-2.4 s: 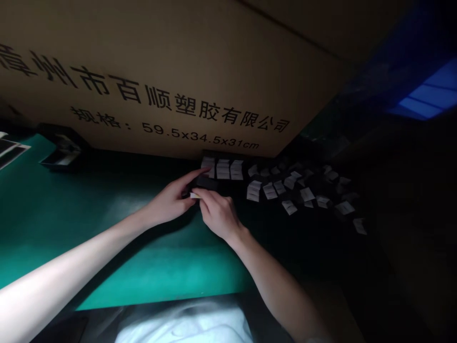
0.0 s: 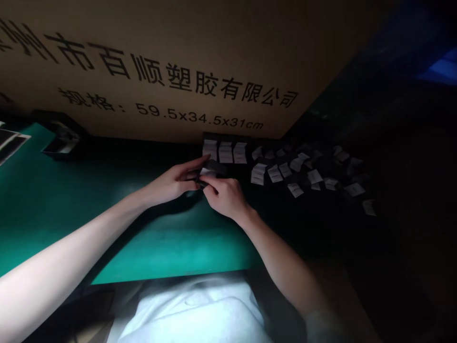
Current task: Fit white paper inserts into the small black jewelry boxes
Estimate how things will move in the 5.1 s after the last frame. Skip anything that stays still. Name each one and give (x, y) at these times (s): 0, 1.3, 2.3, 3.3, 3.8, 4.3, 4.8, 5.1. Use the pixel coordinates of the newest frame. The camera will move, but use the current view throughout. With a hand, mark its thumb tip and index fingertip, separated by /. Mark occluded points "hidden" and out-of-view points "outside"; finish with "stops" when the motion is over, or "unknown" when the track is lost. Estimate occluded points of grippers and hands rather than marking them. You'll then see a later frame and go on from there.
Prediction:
small black jewelry box: (208, 174) (205, 174) (201, 174) (198, 171) (199, 169) (198, 174) stops
white paper insert: (206, 173) (203, 173) (200, 172) (195, 168) (195, 166) (195, 171) stops
left hand: (202, 186)/(210, 155) (204, 177)/(207, 159) (198, 175)/(206, 159) (201, 177)/(204, 160) (201, 173)/(203, 150) (193, 176)/(203, 156) (194, 182)/(203, 158) (195, 181)/(204, 156)
right hand: (207, 185)/(196, 179) (207, 185)/(199, 182) (209, 184)/(200, 165) (209, 185)/(197, 166) (210, 185)/(198, 162) (211, 186)/(197, 165) stops

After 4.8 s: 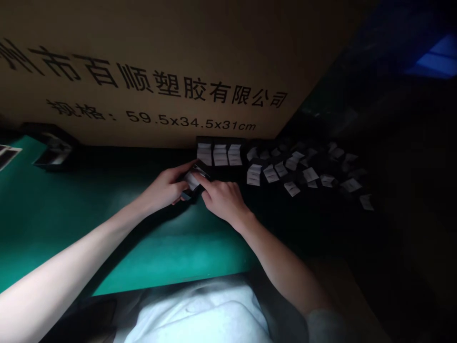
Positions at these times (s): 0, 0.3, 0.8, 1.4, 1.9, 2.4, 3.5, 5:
white paper insert: (192, 180) (192, 179) (192, 179) (191, 177) (190, 175) (190, 174) (191, 174) (189, 170)

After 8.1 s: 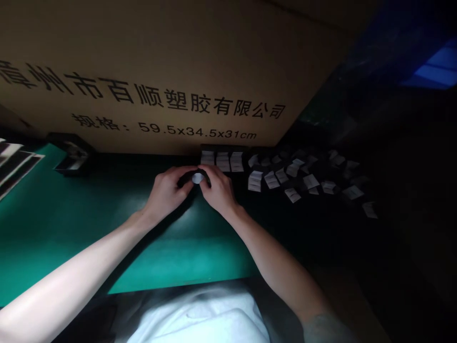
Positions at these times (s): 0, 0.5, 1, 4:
small black jewelry box: (196, 180) (195, 181) (195, 182) (189, 174)
white paper insert: (198, 178) (197, 179) (196, 179) (188, 171)
left hand: (191, 180)/(199, 168) (190, 180)/(198, 169) (188, 182)/(198, 170) (190, 175)/(185, 169)
right hand: (205, 177)/(196, 167) (205, 180)/(194, 167) (207, 181)/(189, 160) (257, 267)/(231, 268)

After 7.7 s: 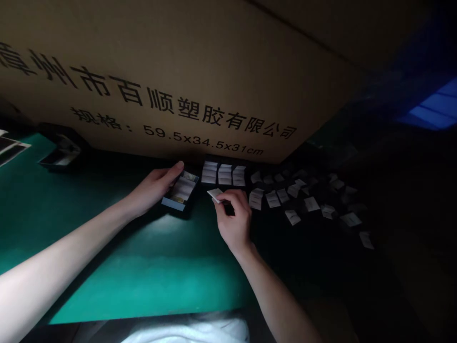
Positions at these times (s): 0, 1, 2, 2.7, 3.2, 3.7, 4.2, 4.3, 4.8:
small black jewelry box: (181, 191) (188, 192) (186, 198) (189, 208) (187, 206) (187, 205) (181, 206) (181, 203) (178, 209)
white paper insert: (183, 190) (189, 189) (187, 195) (190, 203) (189, 203) (188, 201) (182, 205) (183, 203) (182, 208)
white paper insert: (215, 195) (210, 190) (207, 191) (198, 197) (197, 193) (195, 187) (187, 191) (188, 191) (187, 196)
left hand: (185, 162)/(190, 180) (191, 173)/(186, 189) (196, 177)/(194, 186) (196, 191)/(197, 190) (197, 186)/(196, 193) (198, 193)/(196, 185) (195, 192)/(194, 187) (196, 190)/(194, 185) (197, 197)/(194, 192)
right hand: (219, 200)/(214, 202) (216, 196)/(215, 188) (213, 198)/(212, 194) (206, 203)/(200, 203) (210, 204)/(199, 196) (207, 206)/(196, 192) (205, 208)/(192, 196) (208, 207)/(195, 197) (210, 206)/(199, 203)

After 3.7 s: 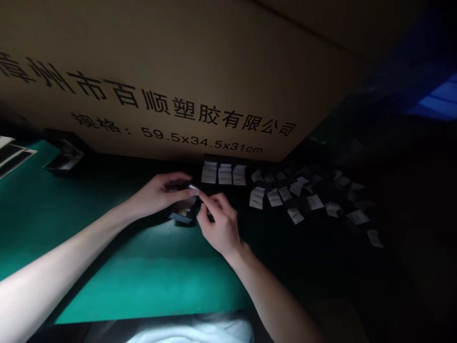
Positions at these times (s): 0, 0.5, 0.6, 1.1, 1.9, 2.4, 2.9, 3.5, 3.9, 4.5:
small black jewelry box: (186, 206) (180, 206) (180, 204) (177, 210) (186, 200) stops
white paper insert: (187, 202) (181, 205) (182, 204) (181, 209) (186, 200) (189, 199) stops
white paper insert: (193, 188) (185, 192) (187, 191) (186, 197) (188, 192) stops
left hand: (197, 193)/(195, 185) (194, 192)/(193, 187) (194, 191)/(193, 185) (195, 197)/(193, 193) (190, 188)/(194, 182) (190, 192)/(194, 183) (187, 189)/(193, 182) (187, 190)/(194, 182) (189, 189)/(194, 181) (196, 193)/(195, 171)
right hand: (205, 206)/(194, 193) (204, 209)/(191, 196) (206, 207)/(194, 198) (209, 206)/(198, 203) (192, 215)/(189, 208) (187, 217)/(187, 215) (186, 218)/(183, 214) stops

